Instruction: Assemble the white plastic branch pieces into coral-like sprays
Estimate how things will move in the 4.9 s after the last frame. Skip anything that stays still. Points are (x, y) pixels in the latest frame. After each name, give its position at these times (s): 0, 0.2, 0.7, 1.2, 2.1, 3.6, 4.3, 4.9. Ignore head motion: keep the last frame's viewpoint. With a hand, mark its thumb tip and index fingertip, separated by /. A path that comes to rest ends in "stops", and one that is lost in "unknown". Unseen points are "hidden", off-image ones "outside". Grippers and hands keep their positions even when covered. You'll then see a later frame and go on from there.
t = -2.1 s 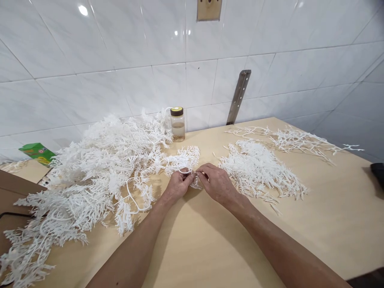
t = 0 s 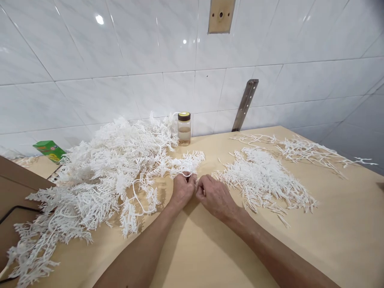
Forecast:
white plastic branch spray: (186, 172) (186, 171) (189, 173) (188, 174) (189, 173) (187, 172) (179, 166) (192, 173)
left hand: (197, 176)/(192, 183) (198, 174)/(194, 181) (203, 176)/(198, 182) (202, 179)/(197, 184) (201, 176)/(199, 181) (199, 177)/(195, 184) (188, 169)/(184, 175) (204, 176)/(196, 185)
right hand: (201, 186)/(200, 189) (215, 177)/(214, 179) (203, 181)/(201, 182) (205, 184)/(204, 188) (206, 180)/(202, 182) (204, 179)/(202, 183) (210, 184)/(209, 185) (221, 171)/(219, 176)

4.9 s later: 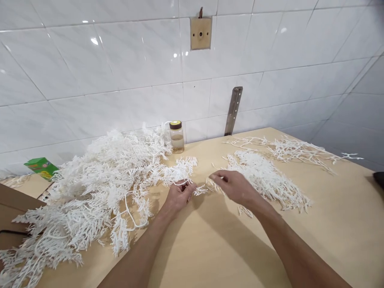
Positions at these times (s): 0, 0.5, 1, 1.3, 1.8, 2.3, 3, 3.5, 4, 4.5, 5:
white plastic branch spray: (185, 181) (184, 181) (175, 175) (182, 179) (181, 180) (178, 179) (190, 184) (186, 183) stops
left hand: (197, 184)/(191, 193) (199, 185)/(192, 194) (188, 177)/(181, 186) (194, 182)/(186, 192) (195, 183)/(187, 193) (192, 184)/(189, 188) (201, 185)/(202, 194) (197, 183)/(193, 193) (196, 184)/(191, 191) (198, 184)/(192, 193) (198, 183)/(194, 192)
right hand: (214, 177)/(212, 182) (201, 190)/(200, 193) (208, 193)/(205, 196) (205, 184)/(203, 183) (199, 189)/(199, 194) (200, 195)/(199, 198) (205, 180)/(208, 185) (209, 175)/(209, 178) (203, 184)/(200, 185) (204, 183)/(203, 186) (209, 178)/(207, 179)

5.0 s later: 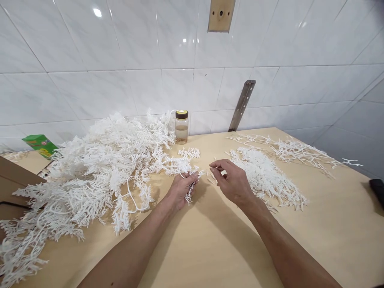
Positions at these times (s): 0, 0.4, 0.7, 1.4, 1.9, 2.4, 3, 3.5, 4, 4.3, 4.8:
right hand: (213, 170)/(210, 171) (202, 175)/(204, 175) (210, 172)/(206, 169) (226, 166)/(224, 167) (205, 173)/(203, 175) (206, 173)/(203, 174) (204, 174)/(201, 178) (205, 176)/(203, 176) (202, 176)/(200, 177) (203, 173)/(204, 178) (214, 168)/(213, 169)

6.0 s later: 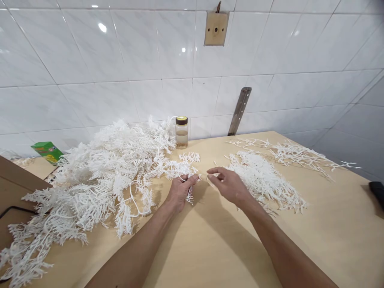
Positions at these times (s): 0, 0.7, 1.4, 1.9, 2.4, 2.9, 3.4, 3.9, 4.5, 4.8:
left hand: (199, 175)/(194, 183) (193, 170)/(191, 178) (199, 174)/(196, 185) (198, 175)/(197, 184) (202, 183)/(195, 186) (205, 191)/(198, 189) (201, 182)/(197, 187) (203, 186)/(200, 190) (205, 185)/(197, 191) (205, 184)/(195, 189)
right hand: (211, 175)/(210, 174) (204, 188)/(205, 191) (209, 179)/(209, 183) unknown

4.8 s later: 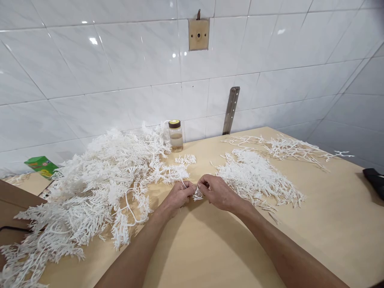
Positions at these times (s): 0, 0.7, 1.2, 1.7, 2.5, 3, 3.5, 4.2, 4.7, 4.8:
right hand: (200, 185)/(201, 190) (200, 184)/(201, 190) (217, 174)/(215, 175) (200, 186)/(203, 192) (214, 173)/(213, 177) (209, 178)/(205, 177) (198, 187)/(199, 191) (201, 188)/(200, 192) (222, 172)/(220, 173) (226, 171)/(224, 172)

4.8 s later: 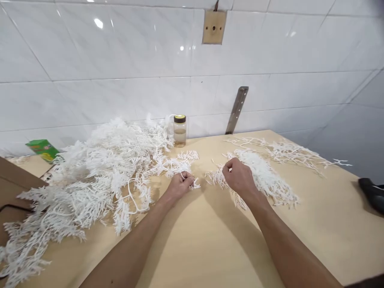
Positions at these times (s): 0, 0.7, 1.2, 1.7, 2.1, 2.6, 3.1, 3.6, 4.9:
white plastic branch spray: (184, 174) (181, 172) (179, 170) (181, 172) (180, 171) (180, 171) (179, 170) (180, 172) (193, 179)
left hand: (197, 177)/(192, 183) (194, 178)/(191, 182) (190, 171)/(186, 178) (194, 175)/(191, 181) (193, 177)/(187, 183) (192, 177)/(189, 184) (189, 176)/(186, 181) (194, 174)/(188, 181) (196, 169)/(203, 165)
right hand: (226, 168)/(225, 169) (198, 182)/(196, 188) (217, 172)/(215, 171) (196, 183)/(195, 187) (196, 186)/(196, 190) (196, 181)/(195, 184) (189, 185)/(187, 189) (203, 180)/(200, 176) (200, 179)/(200, 180)

